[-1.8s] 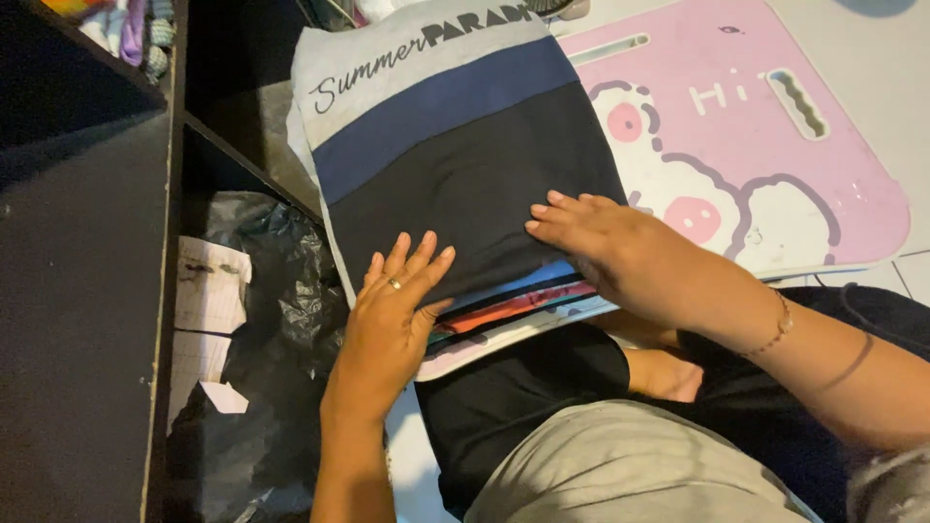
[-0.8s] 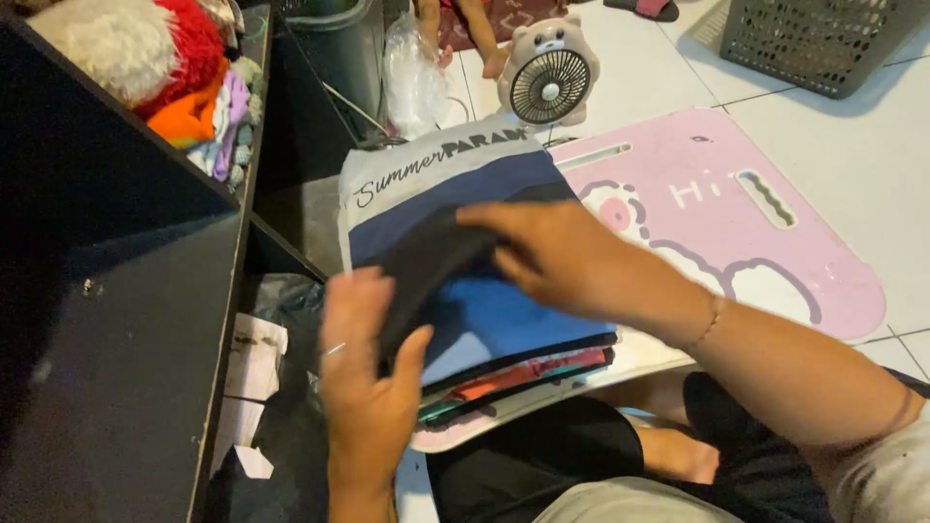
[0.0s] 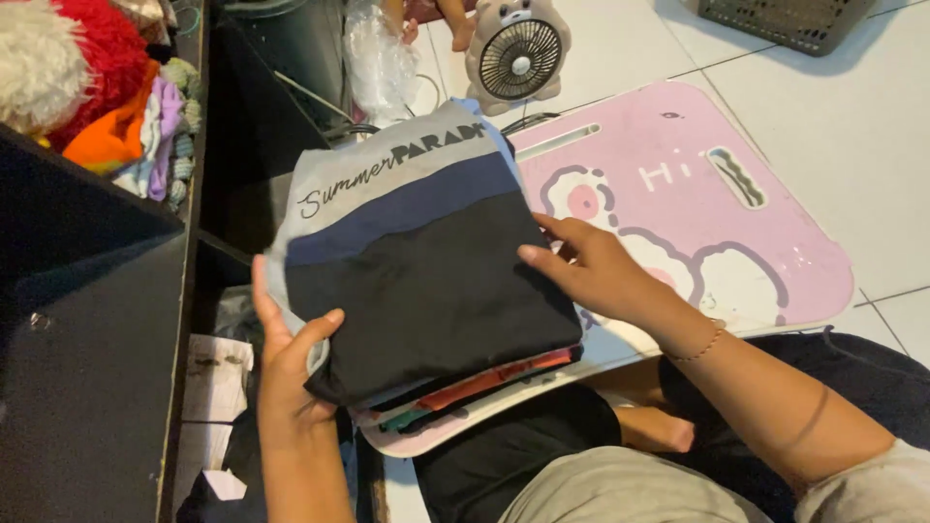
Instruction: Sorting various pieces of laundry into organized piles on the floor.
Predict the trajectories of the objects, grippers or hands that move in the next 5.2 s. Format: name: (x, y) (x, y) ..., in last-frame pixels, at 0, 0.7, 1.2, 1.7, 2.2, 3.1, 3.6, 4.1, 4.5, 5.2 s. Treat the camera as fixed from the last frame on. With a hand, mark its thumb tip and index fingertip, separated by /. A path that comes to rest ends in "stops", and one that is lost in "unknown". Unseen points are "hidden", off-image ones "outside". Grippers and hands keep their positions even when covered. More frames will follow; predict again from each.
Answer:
gray, navy and black Summer Paradise T-shirt: (424, 259) (601, 45) (630, 1) (645, 201) (655, 199) (679, 189) stops
light blue T-shirt: (426, 237) (426, 237) (426, 237) (426, 237) (426, 237) (426, 237) (400, 215) (416, 219) (429, 190) (450, 231)
left hand: (334, 307)/(254, 251) outside outside (580, 269)/(582, 236) (622, 298)/(620, 270) (466, 355)/(443, 291) (437, 311)/(428, 293) (397, 358)/(400, 296) (389, 316)/(331, 281) (412, 271)/(342, 237)
right hand: (528, 248)/(536, 218) (675, 118)/(604, 111) outside (747, 206)/(750, 166) (657, 215)/(666, 178) (495, 343)/(477, 271) (482, 298)/(473, 276) (510, 294)/(502, 261) (462, 260)/(438, 223) (559, 263)/(569, 218)

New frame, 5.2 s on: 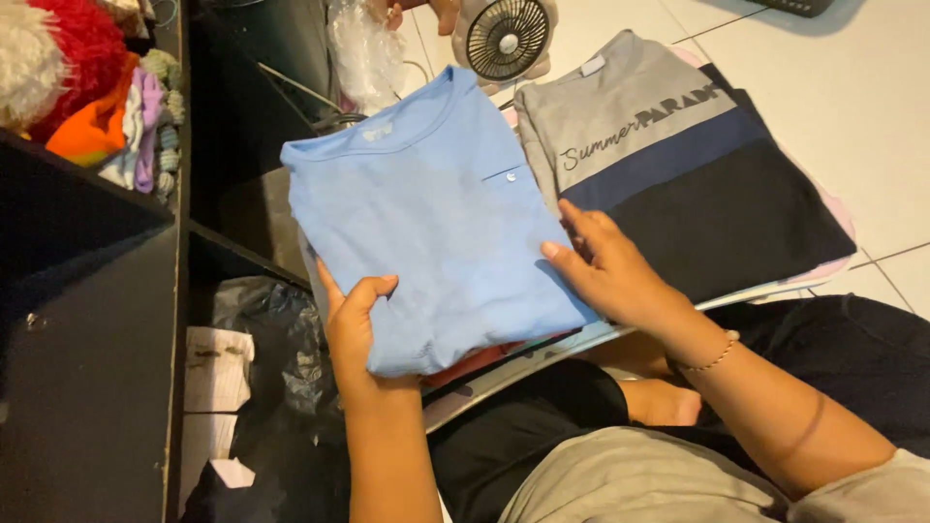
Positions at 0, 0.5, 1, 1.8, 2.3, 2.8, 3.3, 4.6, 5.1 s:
light blue T-shirt: (433, 225) (502, 181) (613, 66) (664, 175) stops
black Konco T-shirt: (412, 246) (412, 246) (412, 246) (412, 246) (412, 246) (412, 246) (412, 246) (415, 238) (424, 215)
left hand: (394, 269)/(320, 235) (482, 160)/(388, 51) (516, 112)/(457, 76) (585, 261)/(592, 231) (695, 259)/(665, 206) (658, 303)/(665, 243) (422, 440)/(427, 405) (393, 356)/(380, 307) (406, 281)/(380, 203)
right hand: (547, 254)/(557, 207) (585, 215)/(541, 234) (738, 51)/outside (779, 199)/(769, 158) (668, 177)/(679, 141) (642, 190)/(642, 146) (452, 343)/(422, 313) (521, 331)/(503, 275) (549, 223)/(516, 231)

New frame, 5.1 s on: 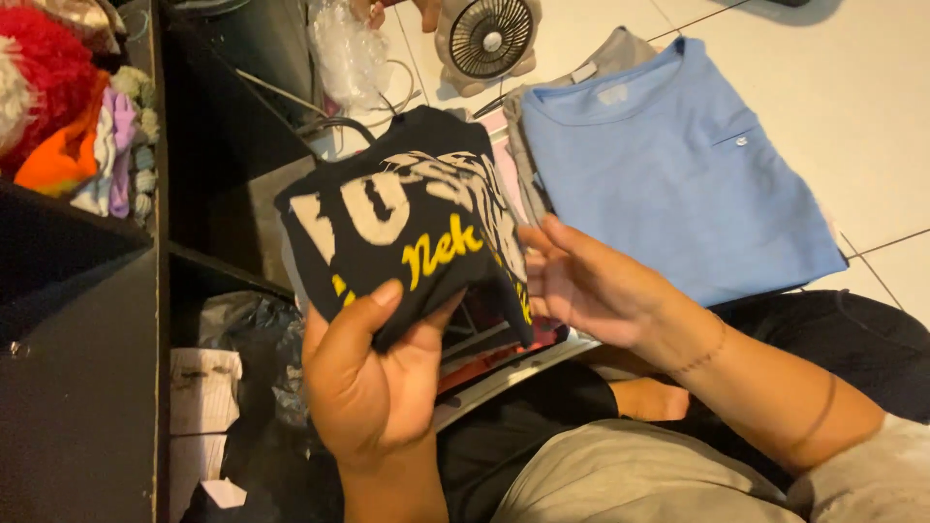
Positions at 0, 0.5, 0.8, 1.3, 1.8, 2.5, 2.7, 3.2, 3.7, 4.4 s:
black Konco T-shirt: (410, 221) (508, 29) (634, 169) (650, 190) (659, 195) (664, 176) stops
left hand: (390, 293)/(360, 211) (446, 11)/outside (597, 246)/(575, 234) (626, 300)/(615, 274) (613, 314)/(611, 275) (675, 270)/(638, 222) (675, 271)/(638, 224) (672, 272)/(647, 226) (535, 316)/(493, 251) (538, 333)/(515, 275)
right hand: (540, 225)/(507, 234) (696, 26)/(684, 24) (752, 187)/(732, 151) (787, 223)/(772, 189) (785, 248)/(785, 211) (631, 196)/(632, 174) (634, 129)/(642, 97) (637, 138)/(651, 117) (595, 216)/(606, 170) (597, 204)/(607, 159)

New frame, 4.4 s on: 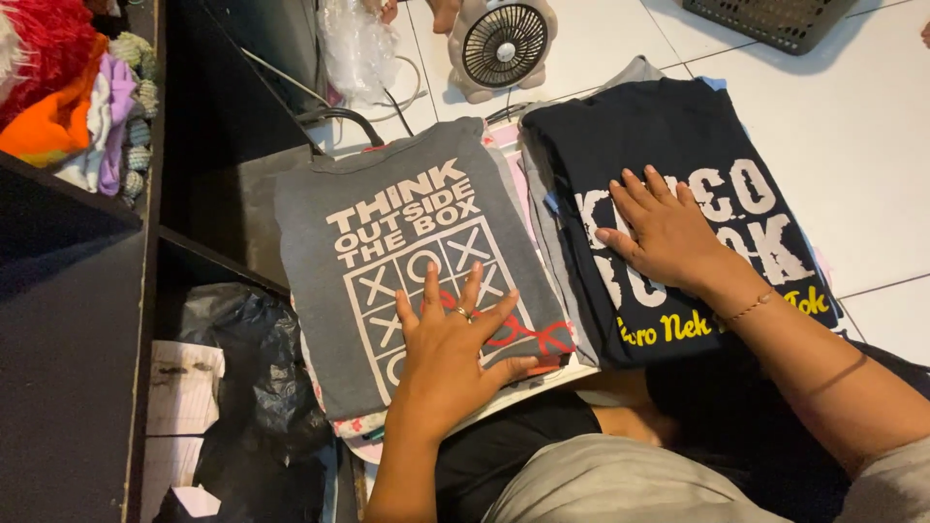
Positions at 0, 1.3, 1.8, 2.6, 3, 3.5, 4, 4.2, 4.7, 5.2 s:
dark gray Think Outside the Box T-shirt: (414, 269) (414, 269) (414, 269) (414, 269) (426, 260) (426, 262) (410, 245) (406, 247) (357, 181) (420, 258)
left hand: (537, 363)/(517, 300) (523, 386)/(524, 333) (437, 350)/(419, 304) (432, 344)/(408, 306) (434, 346)/(411, 309) (472, 413)/(453, 364) (356, 386)/(359, 355) (426, 410)/(421, 353) (270, 271)/(261, 257) (485, 384)/(484, 354)
right hand: (603, 233)/(616, 188) (515, 229)/(503, 212) (511, 229)/(494, 217) (528, 182)/(511, 174) (491, 168)/(482, 158) (549, 280)/(553, 229) (556, 283)/(539, 244) (544, 273)/(527, 218) (487, 68)/(490, 74) (538, 175)/(533, 167)

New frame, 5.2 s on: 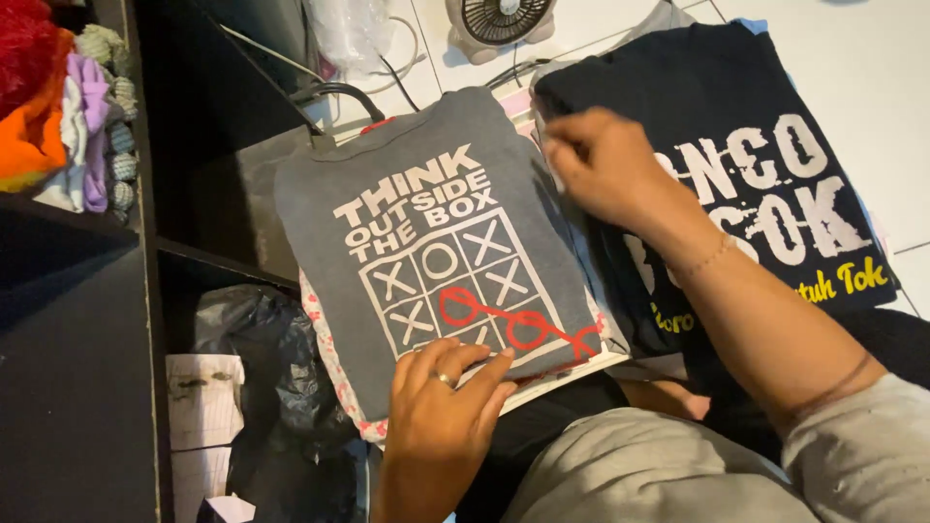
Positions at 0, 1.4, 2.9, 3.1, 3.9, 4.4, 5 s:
dark gray Think Outside the Box T-shirt: (433, 254) (441, 244) (468, 238) (503, 222) (690, 11) (680, 188) (680, 177)
left hand: (514, 389)/(511, 358) (428, 400)/(399, 345) (414, 275)/(382, 212) (493, 187)/(441, 74) unknown
right hand: (555, 152)/(548, 141) (538, 324)/(494, 288) (571, 210)/(564, 194) (603, 202)/(568, 201) (843, 56)/(801, 28) (789, 193)/(805, 139) (789, 225)/(808, 177)

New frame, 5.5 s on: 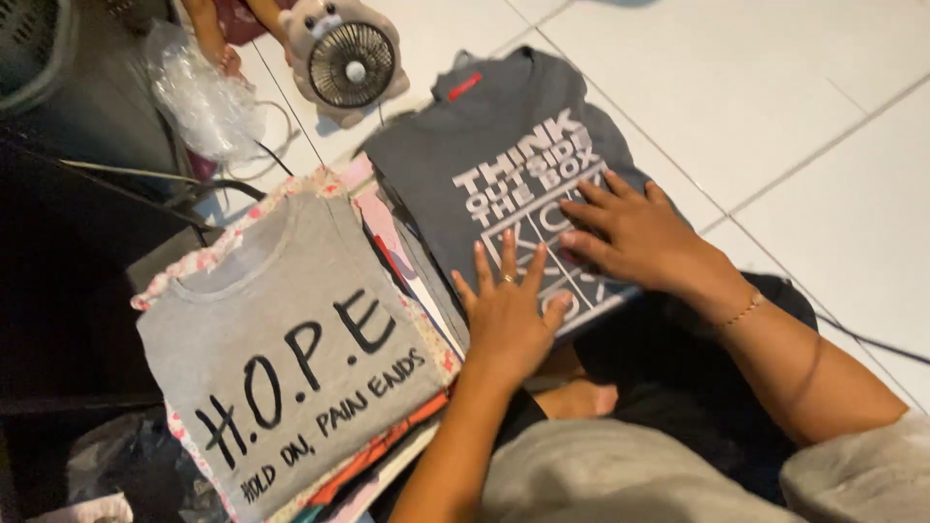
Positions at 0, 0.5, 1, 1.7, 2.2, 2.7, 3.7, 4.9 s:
dark gray Think Outside the Box T-shirt: (511, 189) (512, 201) (506, 198) (509, 192) (517, 196) (504, 208) stops
light gray H.O.P.E T-shirt: (288, 356) (288, 356) (288, 356) (288, 356) (288, 356) (288, 356) (288, 356) (349, 382)
left hand: (567, 294)/(541, 245) (632, 320)/(633, 269) (631, 313)/(632, 263) (528, 176)/(496, 145) (514, 181)/(483, 164) (563, 252)/(532, 208) (352, 482)/(325, 448) (300, 443)/(237, 369)
right hand: (567, 233)/(567, 200) (550, 60)/(549, 63) (517, 76)/(523, 44) (609, 170)/(617, 145) (590, 127)/(596, 125) (538, 191)/(546, 146) (391, 444)/(351, 409) (474, 325)/(451, 289)

